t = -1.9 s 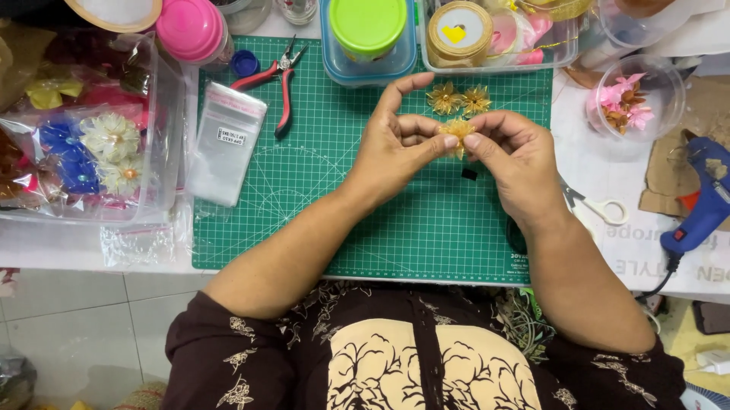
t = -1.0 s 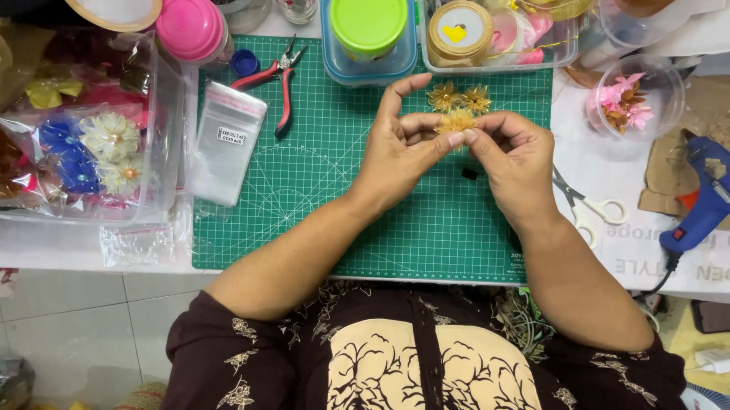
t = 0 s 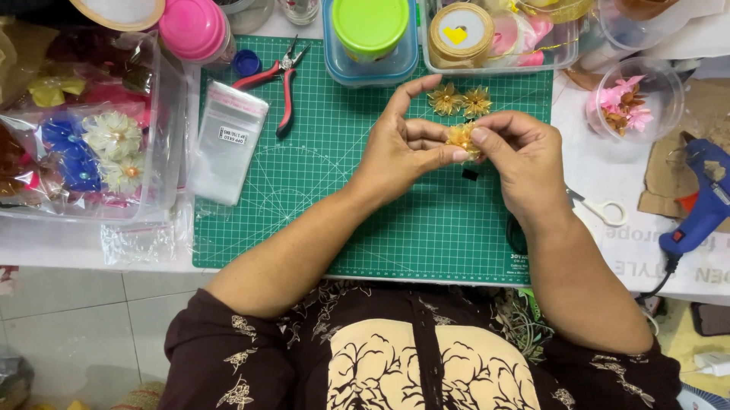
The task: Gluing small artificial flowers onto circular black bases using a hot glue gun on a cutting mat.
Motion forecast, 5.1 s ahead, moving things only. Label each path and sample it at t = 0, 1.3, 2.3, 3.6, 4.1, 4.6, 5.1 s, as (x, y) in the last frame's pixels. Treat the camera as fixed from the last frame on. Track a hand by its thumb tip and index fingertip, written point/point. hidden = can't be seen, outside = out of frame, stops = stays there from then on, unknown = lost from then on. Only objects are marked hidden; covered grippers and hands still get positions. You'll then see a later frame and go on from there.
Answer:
golden layered fabric flower: (464, 140) (462, 146) (465, 156) stops
larger golden fabric flower: (445, 100) (445, 100) (445, 100) (449, 98) (469, 136) (473, 137) (481, 143)
blue hot glue gun: (707, 194) (707, 194) (707, 194) hidden (712, 194) (680, 213) (542, 210)
left hand: (467, 159)/(437, 79) (425, 119)/(432, 101) (467, 149)/(466, 144) (441, 109)/(437, 111) (451, 135)/(448, 141) (451, 139)/(450, 145) (460, 144)/(460, 149)
right hand: (471, 130)/(471, 125) (476, 133)/(473, 120) (522, 108)/(533, 114) (658, 167)/(697, 152) (671, 212)/(714, 197) (655, 227)/(657, 213) (528, 222)/(532, 207)

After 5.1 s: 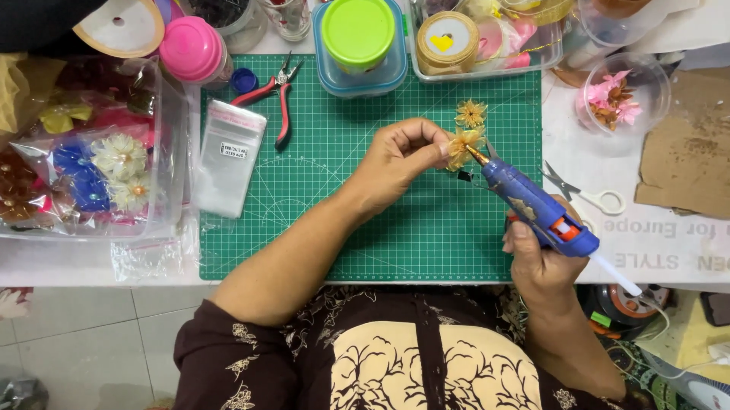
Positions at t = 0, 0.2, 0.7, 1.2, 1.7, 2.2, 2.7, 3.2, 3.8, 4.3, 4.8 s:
larger golden fabric flower: (465, 145) (465, 144) (463, 143) (464, 143) (465, 145) (463, 143) (466, 146) (460, 138) (456, 136) (438, 114) (437, 110)
blue hot glue gun: (534, 206) (532, 205) (528, 205) (538, 204) (532, 205) (538, 202) (534, 205) (541, 208) (713, 218) (721, 192) (722, 186)
left hand: (449, 147)/(449, 151) (450, 147)/(450, 152) (448, 146)/(448, 150) (448, 146)/(447, 151) (451, 150)/(450, 155) (449, 147)/(448, 152) (452, 151)/(449, 154) (443, 143)/(444, 147) (440, 140)/(438, 145) (422, 119)/(424, 122) (420, 116)/(423, 119)
right hand: (520, 219)/(525, 204) (516, 218)/(522, 207) (512, 220)/(515, 214) (524, 217)/(529, 199) (516, 219)/(524, 203) (522, 219)/(529, 216) (519, 220)/(528, 201) (526, 225)/(528, 210) outside/(702, 196) (690, 181)/(690, 199) (486, 139)/(484, 117)

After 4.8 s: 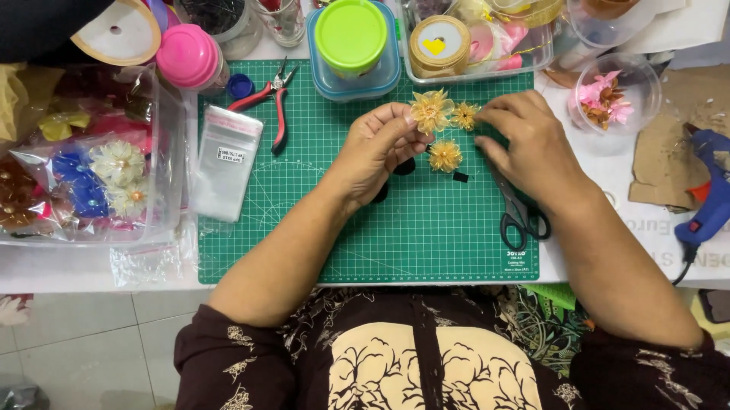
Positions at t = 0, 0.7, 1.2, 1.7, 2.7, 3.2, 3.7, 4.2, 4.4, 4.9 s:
larger golden fabric flower: (430, 110) (423, 104) (433, 116) (429, 112) (439, 121) (436, 119) (435, 119) (438, 122) (439, 126) (438, 120)
small golden fabric flower: (464, 116) (469, 120) (472, 110) (481, 113) (475, 122) (476, 120) (477, 117) (479, 114) (475, 118) (472, 129)
left hand: (414, 117)/(417, 120) (410, 108)/(415, 112) (419, 119)/(428, 121) (416, 117)/(423, 119) (423, 124)/(430, 128) (426, 121)/(432, 124) (422, 122)/(429, 124) (425, 124)/(433, 128) (430, 126)/(437, 130) (423, 123)/(431, 124)
right hand: (481, 139)/(478, 117) (483, 120)/(480, 119) (481, 115)/(484, 117) (502, 111)/(496, 111) (485, 128)/(485, 116) (489, 122)/(492, 103) (482, 136)/(482, 107) (489, 116)/(488, 113) (484, 117)/(484, 115) (483, 121)/(482, 117)

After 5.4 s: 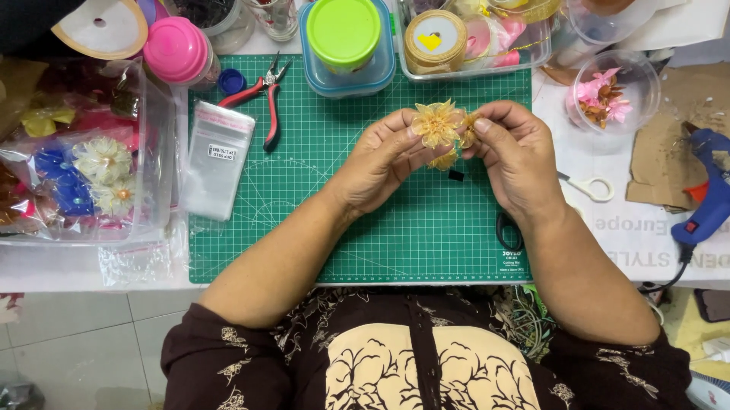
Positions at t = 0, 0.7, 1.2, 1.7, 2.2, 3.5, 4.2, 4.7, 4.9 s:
larger golden fabric flower: (437, 124) (438, 125) (436, 122) (439, 126) (436, 120) (440, 118) (443, 121) (450, 128) (451, 128)
left hand: (423, 126)/(430, 129) (421, 124)/(429, 128) (420, 124)/(427, 128) (423, 127)/(429, 128) (421, 123)/(426, 126) (428, 134)/(422, 140) (429, 132)/(430, 139) (437, 137)/(437, 142) (436, 138)/(437, 145)
right hand: (478, 121)/(475, 116) (470, 130)/(472, 122) (468, 124)/(473, 125) (464, 128)/(468, 129) (471, 122)/(472, 129) (482, 129)/(469, 134) (484, 141)/(491, 141) (478, 139)/(485, 141) (472, 143)/(478, 146)

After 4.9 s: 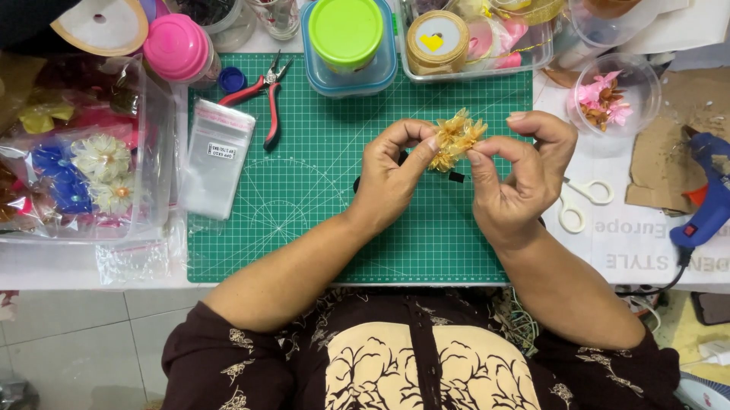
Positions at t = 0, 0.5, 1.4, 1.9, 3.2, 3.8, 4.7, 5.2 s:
small golden fabric flower: (470, 137) (463, 137) (458, 141) (455, 138) (452, 143) stops
left hand: (438, 140)/(438, 147) (443, 145)/(441, 152) (444, 150)/(440, 154) (445, 152)/(443, 139) (429, 128)/(438, 104) (448, 152)/(431, 101) (443, 151)/(428, 111) (449, 153)/(429, 105)
right hand: (473, 145)/(480, 149) (469, 146)/(472, 151) (465, 141)/(466, 138) (459, 143)/(463, 135) (451, 152)/(455, 131) (439, 154)/(444, 137) stops

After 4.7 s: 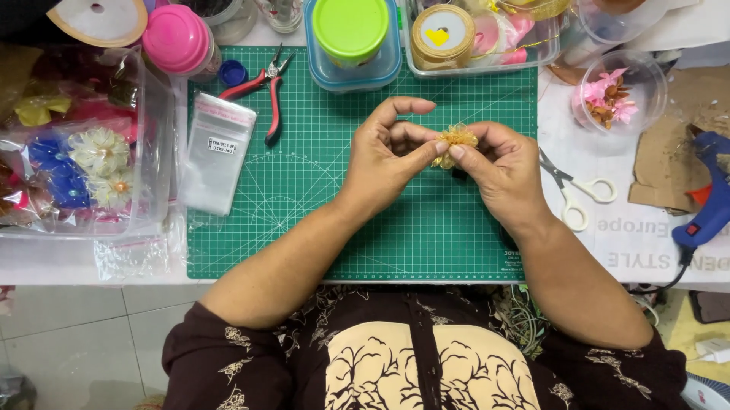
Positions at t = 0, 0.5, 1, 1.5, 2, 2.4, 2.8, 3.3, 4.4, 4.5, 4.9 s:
golden layered fabric flower: (445, 158) (445, 158) (445, 158) (445, 158) (442, 152) (450, 157) (467, 123) (463, 110) (461, 118) stops
larger golden fabric flower: (455, 139) (453, 137) (448, 135) (440, 131) (426, 117) (421, 113) (429, 121) (429, 117) (432, 126) stops
small golden fabric flower: (456, 139) (454, 137) (449, 135) (441, 131) (427, 117) (422, 113) (431, 121) (430, 117) (433, 126) stops
left hand: (448, 148)/(433, 107) (454, 150)/(434, 101) (446, 139)/(426, 100) (444, 140)/(423, 96) (430, 125)/(417, 95) (424, 115)/(413, 92) (433, 122)/(423, 99) (422, 117)/(434, 103) (423, 133)/(431, 133) (409, 123)/(418, 119) (392, 163)/(394, 147)
right hand: (447, 144)/(447, 137) (444, 148)/(448, 138) (442, 151)/(445, 139) (458, 139)/(459, 135) (451, 141)/(456, 118) (459, 154)/(460, 129) (479, 120)/(488, 102) (477, 113)/(469, 103) (480, 114)/(470, 116) (484, 111)/(475, 112) (477, 122)/(479, 127)

